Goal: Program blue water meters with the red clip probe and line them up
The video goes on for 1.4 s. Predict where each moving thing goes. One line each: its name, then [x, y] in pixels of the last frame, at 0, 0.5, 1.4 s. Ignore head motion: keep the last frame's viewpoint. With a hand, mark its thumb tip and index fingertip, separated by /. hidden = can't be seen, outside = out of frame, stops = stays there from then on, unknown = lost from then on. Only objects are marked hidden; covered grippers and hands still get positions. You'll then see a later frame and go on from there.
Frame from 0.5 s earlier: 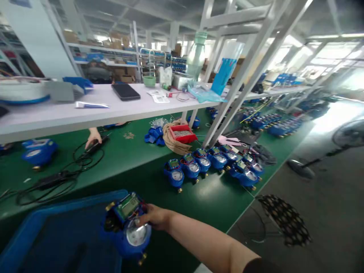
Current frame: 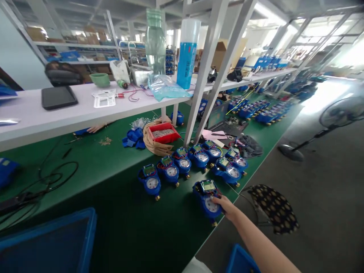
blue water meter: [208, 199] [208, 182] [223, 184]
blue water meter: hidden [135, 231] [203, 197]
right hand: [208, 196]/[208, 197] [210, 188]/[213, 176] [225, 190]/[229, 180]

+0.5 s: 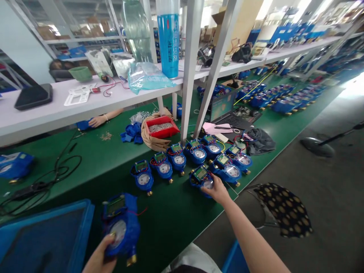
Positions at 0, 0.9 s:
blue water meter: [202, 180] [217, 184]
blue water meter: [121, 226] [195, 196]
left hand: [124, 220]/[126, 220] [193, 198]/[191, 195]
right hand: [203, 187]/[208, 174] [217, 191]/[224, 180]

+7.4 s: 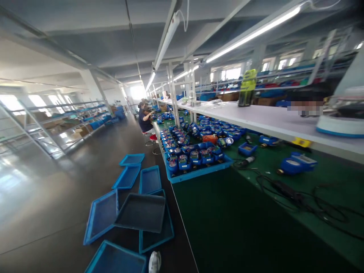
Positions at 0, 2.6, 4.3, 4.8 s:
blue plastic tray of meters: [198, 162] [213, 191] [223, 187] [223, 187]
blue water meter: hidden [240, 209] [250, 198] outside

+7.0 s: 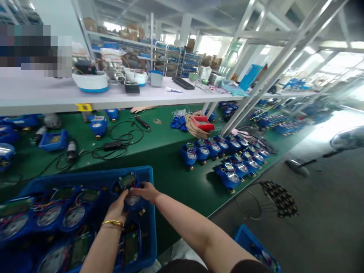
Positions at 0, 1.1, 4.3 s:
blue water meter: [130, 193] [218, 180] hidden
left hand: [128, 189]/[129, 191] [210, 183]/[208, 184] [139, 196]/[134, 193]
right hand: [130, 189]/[133, 189] [220, 183]/[221, 183] [194, 178]/[194, 171]

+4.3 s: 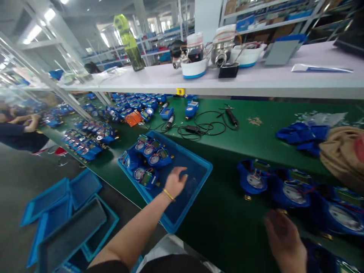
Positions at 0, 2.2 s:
left hand: [187, 175]/[186, 169] [180, 175]/[177, 170]

